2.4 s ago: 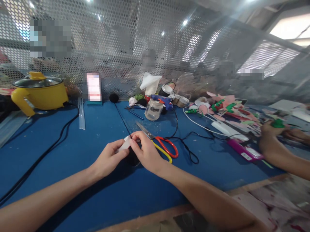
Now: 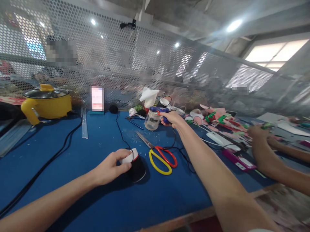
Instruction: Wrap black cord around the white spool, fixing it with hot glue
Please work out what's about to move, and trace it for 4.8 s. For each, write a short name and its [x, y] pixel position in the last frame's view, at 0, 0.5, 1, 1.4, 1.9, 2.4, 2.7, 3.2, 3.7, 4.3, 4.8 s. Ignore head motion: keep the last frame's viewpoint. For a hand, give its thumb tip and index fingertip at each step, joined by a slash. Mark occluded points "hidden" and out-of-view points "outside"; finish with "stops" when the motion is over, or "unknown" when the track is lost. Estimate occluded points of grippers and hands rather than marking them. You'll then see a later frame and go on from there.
white spool wrapped in black cord: [134, 165] [132, 157] [131, 153] stops
blue hot glue gun: [162, 113] [163, 117] [157, 144] [155, 147] [156, 146] [154, 149] [156, 147] [156, 146] [156, 144] stops
left hand: [132, 164]/[130, 167] [129, 155]/[131, 157] [128, 152]/[129, 154] [128, 152]/[130, 153] [128, 152]/[130, 154] [128, 152]/[131, 154] [127, 153]/[128, 157] [127, 154]/[129, 155] stops
right hand: [159, 113]/[158, 113] [159, 126]/[155, 125] [152, 153]/[168, 165] [151, 156]/[165, 166] [152, 155]/[164, 164] [151, 157]/[162, 165] [152, 156]/[165, 166] [152, 155]/[166, 166] [154, 153]/[170, 166] [153, 154]/[169, 166] [153, 151]/[169, 164]

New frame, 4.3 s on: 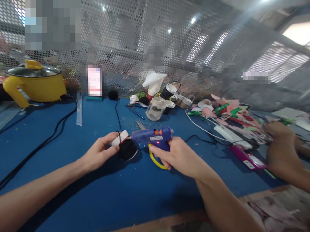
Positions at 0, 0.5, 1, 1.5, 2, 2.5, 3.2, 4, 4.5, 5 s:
blue hot glue gun: [155, 137] [156, 135] [155, 137] [152, 143] [156, 134] [157, 134] [155, 139] [156, 133] [165, 118] [166, 101]
left hand: [121, 145]/[123, 148] [121, 145]/[125, 146] [121, 145]/[125, 145] [121, 144]/[125, 144] [121, 145]/[125, 144] [120, 145]/[126, 140] [120, 145]/[127, 138] [121, 146]/[125, 147] stops
right hand: [151, 148]/[168, 163] [151, 145]/[168, 161] [151, 148]/[166, 162] [147, 153]/[160, 165] [152, 144]/[168, 160] [152, 143]/[167, 160] [150, 151]/[164, 163] [150, 144]/[165, 157] [158, 125]/[161, 128] [162, 97]/[163, 102]

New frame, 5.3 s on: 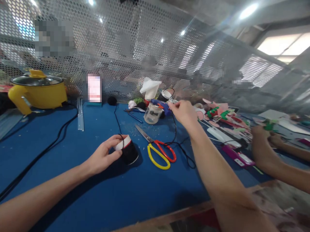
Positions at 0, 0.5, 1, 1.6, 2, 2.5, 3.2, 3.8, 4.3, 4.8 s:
white spool wrapped in black cord: [127, 150] [129, 153] [130, 153] [132, 154] [132, 154] [133, 152] [131, 154] [131, 155] [129, 157] [131, 152]
black cord: [119, 124] [121, 132] [134, 134] [127, 134] [126, 133] [126, 133] [124, 132] [124, 132] [125, 133] [119, 122]
left hand: [123, 150]/[127, 151] [124, 154]/[129, 154] [126, 150]/[133, 144] [127, 152]/[135, 148] [127, 153]/[133, 150] [129, 155]/[132, 151] [131, 155]/[132, 153] [130, 156]/[132, 155] [129, 153]/[128, 156] [128, 153]/[127, 156]
right hand: [167, 103]/[169, 109] [122, 133]/[123, 140] [139, 134]/[141, 137] [136, 136]/[138, 140] [135, 134]/[138, 142] [138, 133]/[141, 142] [133, 141]/[135, 146] [134, 142]/[136, 146] [130, 144]/[133, 149] [139, 133]/[138, 129]

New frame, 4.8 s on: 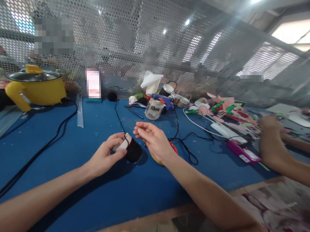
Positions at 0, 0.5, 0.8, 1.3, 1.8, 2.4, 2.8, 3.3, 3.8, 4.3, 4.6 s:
white spool wrapped in black cord: [130, 149] [129, 147] [129, 147] [129, 148] [126, 142] stops
blue hot glue gun: [164, 101] [164, 101] [164, 102] [168, 90] [153, 129] [148, 140] [147, 142] [148, 142] [151, 138] stops
left hand: [127, 150]/[125, 152] [127, 149]/[125, 151] [126, 150]/[125, 151] [126, 151]/[122, 154] [122, 143]/[120, 146] [122, 142]/[118, 146] [122, 142]/[119, 145] [122, 141]/[118, 146] [123, 143]/[125, 142] stops
right hand: [138, 129]/[138, 125] [174, 93]/[175, 96] [163, 99]/[164, 104] [162, 96]/[164, 96] [146, 139]/[150, 147] [145, 148]/[153, 155] [144, 148]/[151, 155] [144, 149]/[152, 156] [146, 147]/[153, 154] [146, 148]/[153, 154] [147, 146]/[154, 153]

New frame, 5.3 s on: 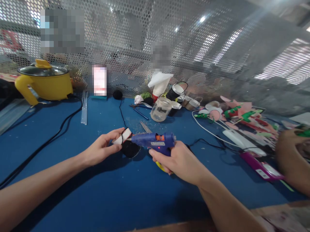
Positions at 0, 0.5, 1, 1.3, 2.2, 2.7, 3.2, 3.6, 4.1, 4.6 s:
blue hot glue gun: [156, 141] [159, 137] [159, 136] [159, 135] [155, 143] [158, 140] [159, 134] [158, 133] [163, 127] [178, 98]
left hand: [125, 146]/[128, 144] [125, 146]/[129, 141] [125, 146]/[130, 141] [125, 146]/[130, 138] [125, 144]/[130, 133] [124, 145]/[130, 137] [124, 145]/[130, 136] [124, 145]/[130, 139] [125, 145]/[129, 141] [123, 144]/[121, 147]
right hand: [151, 151]/[157, 159] [153, 147]/[158, 158] [153, 145]/[158, 155] [152, 143]/[158, 153] [149, 152]/[157, 159] [151, 150]/[158, 159] [152, 143]/[157, 153] [152, 143]/[157, 153] [156, 136]/[159, 145] [172, 98]/[171, 104]

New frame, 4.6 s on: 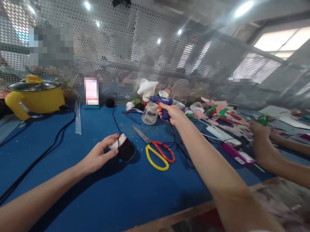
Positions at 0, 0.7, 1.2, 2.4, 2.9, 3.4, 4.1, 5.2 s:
white spool wrapped in black cord: [124, 148] [125, 149] [126, 155] [128, 161] [129, 161] [129, 162] [130, 162] [126, 163]
black cord: [116, 124] [116, 124] [125, 137] [133, 137] [133, 138] [132, 139] [131, 135] [128, 135]
left hand: [120, 150]/[118, 152] [122, 153]/[123, 152] [122, 154]/[127, 151] [122, 156]/[125, 158] [122, 157]/[120, 159] [121, 157]/[120, 159] [123, 156]/[127, 158] [129, 160]/[132, 155]
right hand: [159, 104]/[159, 109] [135, 120]/[134, 127] [126, 139]/[128, 141] [138, 148]/[139, 150] [138, 148]/[139, 150] [137, 149]/[140, 151] [141, 149]/[145, 151] [134, 152]/[137, 156]

